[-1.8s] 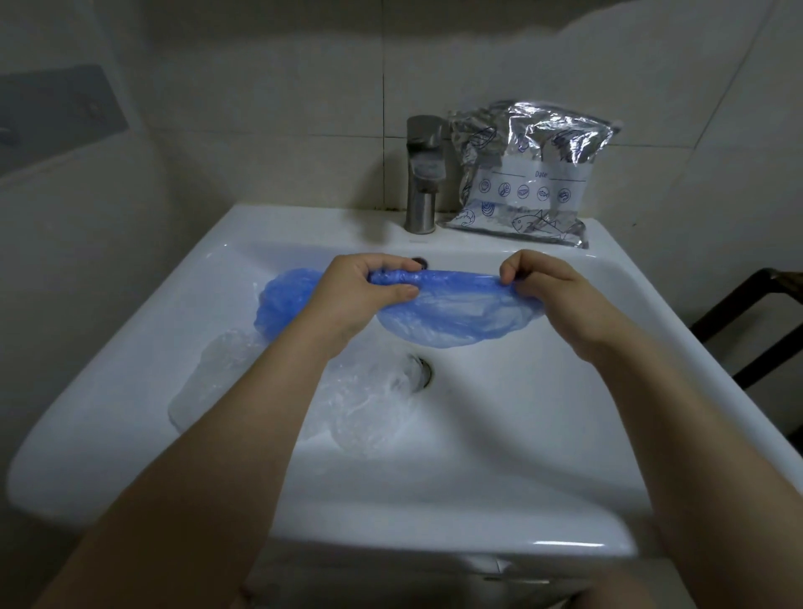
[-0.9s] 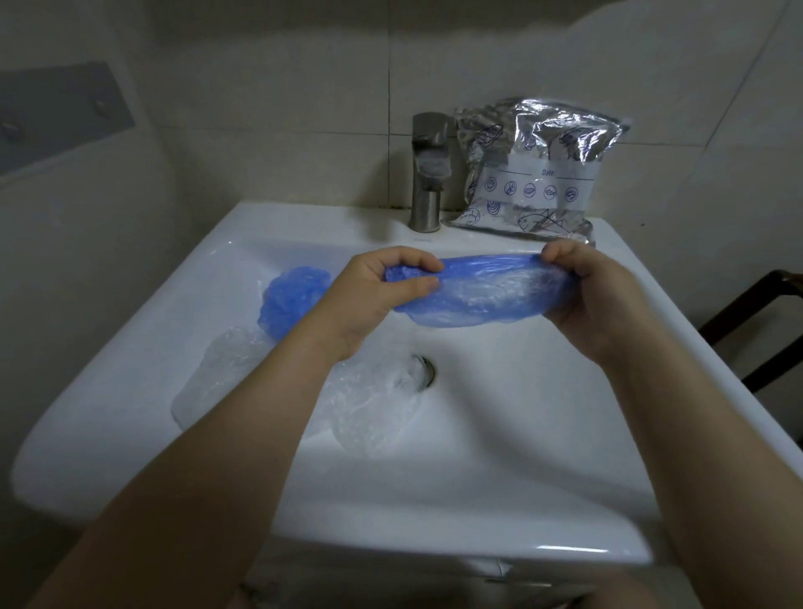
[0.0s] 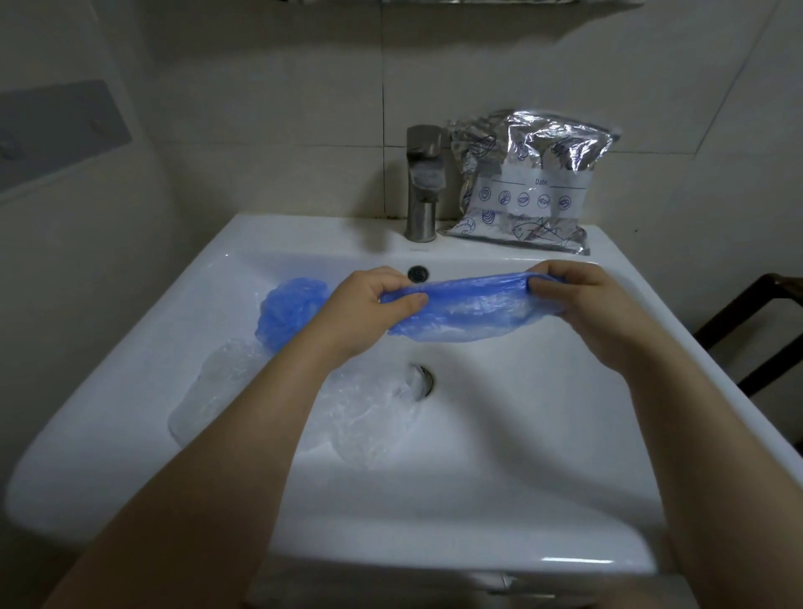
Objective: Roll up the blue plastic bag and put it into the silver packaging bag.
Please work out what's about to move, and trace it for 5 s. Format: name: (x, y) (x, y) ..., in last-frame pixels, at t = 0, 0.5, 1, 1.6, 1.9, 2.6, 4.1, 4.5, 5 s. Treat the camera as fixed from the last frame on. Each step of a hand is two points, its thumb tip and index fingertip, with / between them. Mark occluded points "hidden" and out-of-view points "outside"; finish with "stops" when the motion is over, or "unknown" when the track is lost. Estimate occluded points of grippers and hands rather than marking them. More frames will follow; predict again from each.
blue plastic bag: (470, 305) (479, 314) (469, 298) (474, 298) (469, 304) (479, 317) (423, 275) (400, 273) (400, 265)
left hand: (423, 295)/(427, 300) (427, 303)/(435, 315) (435, 298)/(437, 271) (438, 307)/(444, 270) (429, 297)/(438, 286) (445, 310)/(447, 324) (459, 294)/(466, 296) (423, 284)/(428, 285) (428, 288)/(432, 287)
right hand: (524, 283)/(520, 286) (536, 284)/(520, 292) (502, 304)/(496, 282) (507, 294)/(503, 275) (504, 286)/(506, 290) (525, 298)/(508, 304) (458, 304)/(460, 313) (465, 292)/(452, 317) (442, 322)/(432, 317)

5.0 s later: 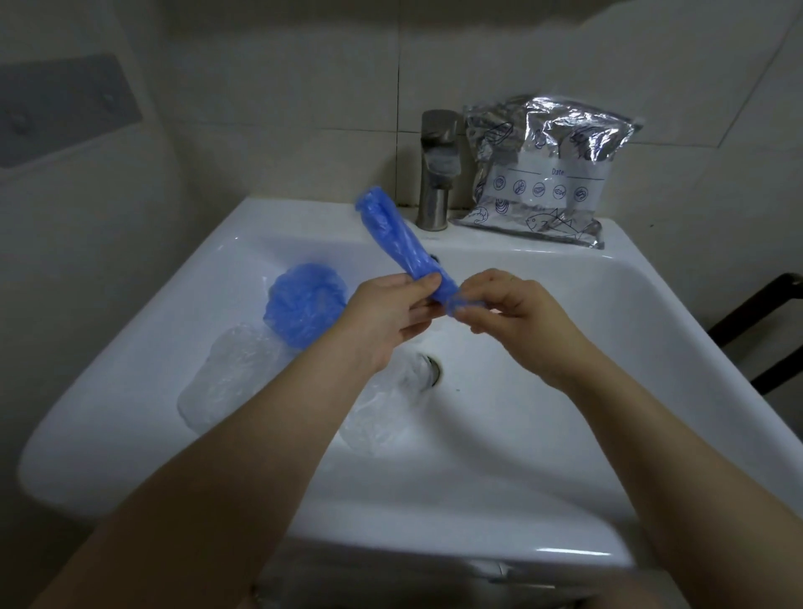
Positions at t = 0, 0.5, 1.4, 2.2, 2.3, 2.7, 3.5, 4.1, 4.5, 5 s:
blue plastic bag: (412, 252) (448, 267) (431, 272) (455, 281) (456, 286) (445, 277) (448, 287) (452, 294) (449, 304) (462, 299)
left hand: (440, 277)/(443, 276) (469, 297)/(478, 303) (450, 295)/(454, 295) (452, 304)/(460, 305) (451, 304)/(461, 309) (441, 294)/(451, 295) (450, 305)/(462, 306) (449, 298)/(465, 305) (449, 295)/(456, 298) (461, 296)/(465, 291)
right hand: (453, 311)/(443, 306) (452, 319)/(482, 308) (457, 327)/(450, 304) (456, 318)/(467, 299) (456, 321)/(470, 302) (443, 328)/(443, 298) (451, 308)/(447, 306) (447, 333)/(448, 306) (451, 316)/(449, 312) (456, 309)/(472, 292)

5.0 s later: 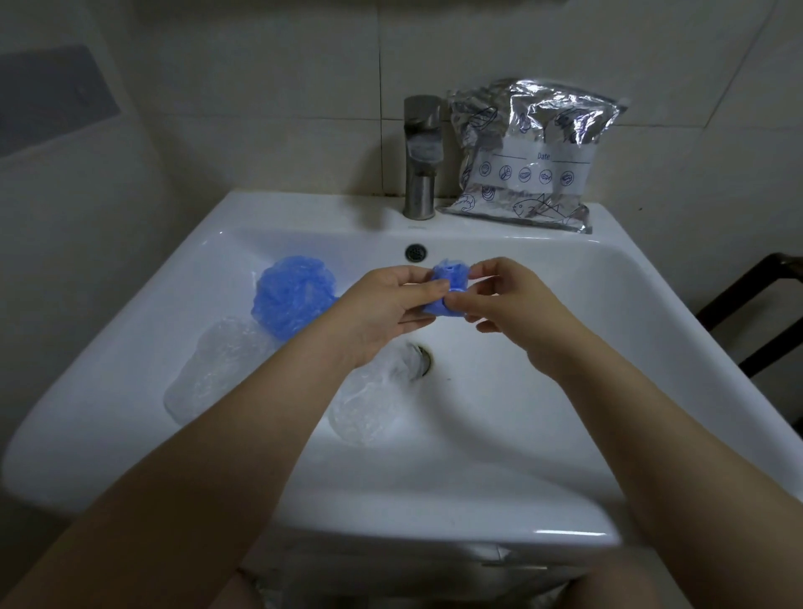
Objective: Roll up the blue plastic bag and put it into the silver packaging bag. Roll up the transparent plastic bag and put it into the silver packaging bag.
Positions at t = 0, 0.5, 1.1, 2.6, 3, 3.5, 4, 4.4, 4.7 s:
blue plastic bag: (448, 286) (459, 294) (440, 291) (550, 60) (529, 77) hidden hidden hidden hidden
transparent plastic bag: hidden hidden hidden (381, 308) (381, 308) (381, 308) (381, 308) (385, 312) (455, 285)
left hand: (447, 283)/(451, 279) (458, 297)/(461, 278) (435, 283)/(446, 273) (517, 121)/(521, 74) (515, 102)/(510, 96) (511, 87)/(515, 62) (457, 75)/(464, 80) (417, 133)/(429, 141) (467, 279)/(445, 228)
right hand: (442, 296)/(458, 280) (455, 288)/(452, 280) (443, 299)/(430, 272) (557, 57)/(550, 47) (531, 70)/(535, 63) (550, 43)/(537, 45) (403, 307)/(398, 265) (403, 310)/(420, 310) (462, 281)/(471, 277)

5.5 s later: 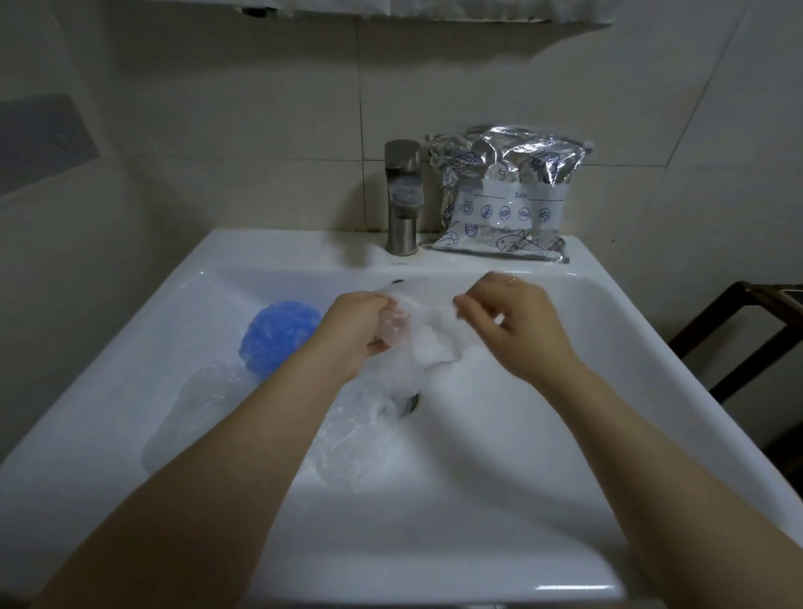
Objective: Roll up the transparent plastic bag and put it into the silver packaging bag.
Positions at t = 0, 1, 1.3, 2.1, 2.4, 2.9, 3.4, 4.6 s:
transparent plastic bag: (427, 326) (439, 369) (433, 333) (432, 322) (434, 313) (451, 300) (509, 216) (443, 222)
left hand: (391, 304)/(400, 302) (405, 353)/(394, 349) (378, 285)/(375, 268) (354, 272)/(350, 292) (361, 271)/(368, 271) (349, 244)/(386, 240) (389, 208)/(416, 227) (377, 277)/(415, 274)
right hand: (450, 296)/(457, 312) (482, 338)/(470, 344) (473, 325)/(488, 329) (516, 300)/(493, 302) (494, 315)/(522, 324) (534, 271)/(514, 285) (517, 231)/(509, 214) (485, 297)/(468, 258)

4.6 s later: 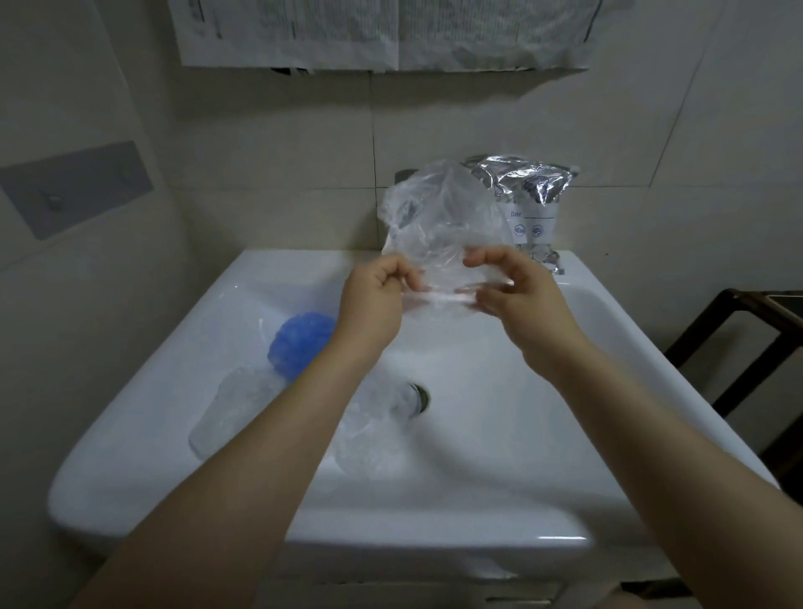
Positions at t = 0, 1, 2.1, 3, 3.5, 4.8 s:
transparent plastic bag: (444, 236) (443, 270) (443, 293) (450, 357) (455, 317) (447, 311)
left hand: (389, 284)/(421, 279) (424, 297)/(411, 329) (425, 313)/(436, 302) (432, 294)/(414, 327) (417, 304)/(422, 277) (411, 300)/(424, 280)
right hand: (482, 299)/(465, 265) (457, 308)/(471, 320) (462, 322)/(454, 324) (465, 317)/(487, 327) (492, 288)/(485, 276) (483, 314)/(476, 294)

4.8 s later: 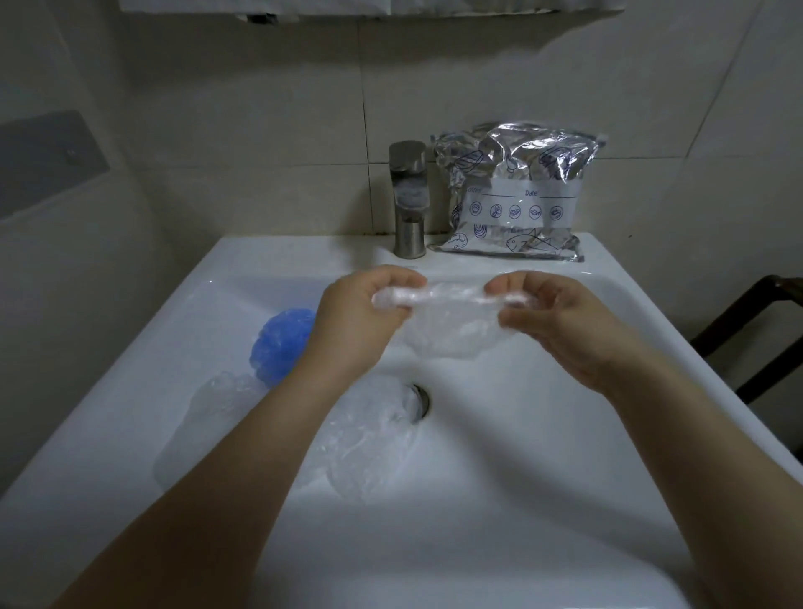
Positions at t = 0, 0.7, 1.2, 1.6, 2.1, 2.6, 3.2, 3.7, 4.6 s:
transparent plastic bag: (452, 315) (453, 320) (460, 340) (458, 321) (460, 318) (453, 316) (454, 325) (459, 321) (463, 334)
left hand: (408, 301)/(424, 279) (408, 294)/(412, 273) (426, 304)/(430, 329) (431, 320)/(416, 307) (419, 308)/(428, 296) (415, 290)/(438, 278) (426, 328)/(426, 305) (428, 322)/(437, 299) (438, 319)/(426, 334)
right hand: (494, 317)/(487, 295) (503, 303)/(509, 299) (492, 292)/(507, 320) (490, 317)/(505, 310) (495, 296)/(497, 309) (495, 308)/(494, 300) (488, 330)/(495, 317) (484, 328)/(483, 316) (492, 321)/(497, 331)

